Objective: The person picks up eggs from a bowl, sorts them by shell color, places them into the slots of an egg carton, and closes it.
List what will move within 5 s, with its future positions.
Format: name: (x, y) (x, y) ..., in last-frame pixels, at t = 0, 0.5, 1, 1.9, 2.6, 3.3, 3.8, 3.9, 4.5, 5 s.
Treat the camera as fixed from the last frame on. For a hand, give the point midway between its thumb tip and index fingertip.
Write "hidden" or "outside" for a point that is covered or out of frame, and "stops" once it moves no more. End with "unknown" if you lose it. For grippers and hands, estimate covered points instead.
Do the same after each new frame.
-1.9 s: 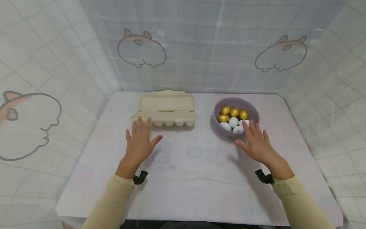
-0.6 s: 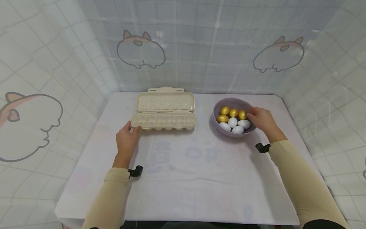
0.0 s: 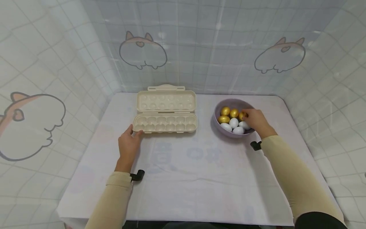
golden egg: (242, 116) (240, 115) (239, 114) (236, 106) (221, 101) (202, 101) (190, 104) (188, 105) (175, 108) (164, 110)
right hand: (239, 114) (235, 114) (236, 114) (233, 105) (217, 100) (198, 101) (186, 104) (183, 105) (171, 109) (159, 111)

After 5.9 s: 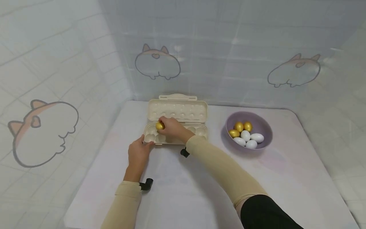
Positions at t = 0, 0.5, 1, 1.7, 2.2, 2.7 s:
golden egg: (160, 126) (156, 127) (153, 127) stops
right hand: (154, 127) (149, 128) (147, 129) (147, 130) (151, 121) (164, 114)

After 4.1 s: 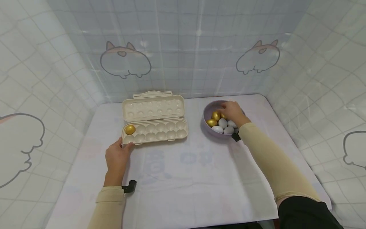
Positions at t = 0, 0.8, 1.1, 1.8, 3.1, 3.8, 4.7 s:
golden egg: (223, 114) (222, 114) (223, 114) (218, 103) (195, 101) (182, 104) (167, 110)
right hand: (215, 109) (218, 113) (218, 113) (213, 102) (190, 101) (177, 104) (163, 110)

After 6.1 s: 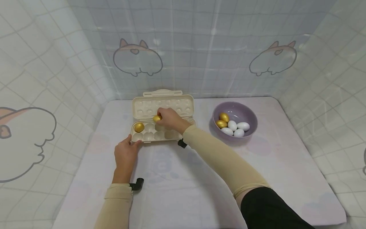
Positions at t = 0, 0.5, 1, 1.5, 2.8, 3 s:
golden egg: (157, 119) (154, 122) (151, 124) stops
right hand: (152, 119) (148, 123) (145, 127) (143, 128) (154, 116) (165, 112)

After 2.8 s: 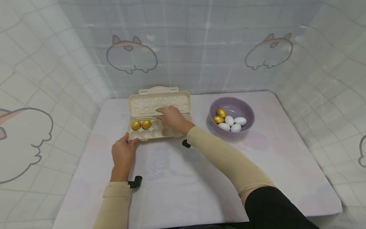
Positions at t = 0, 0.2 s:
right hand: (150, 114) (161, 109)

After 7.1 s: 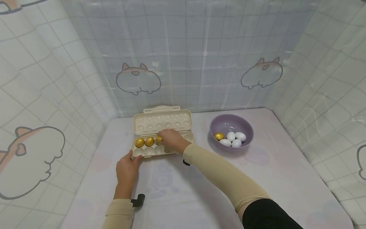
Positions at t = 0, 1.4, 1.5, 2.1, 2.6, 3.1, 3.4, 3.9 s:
right hand: (154, 141) (164, 129) (169, 126) (206, 117) (214, 133) (213, 137) stops

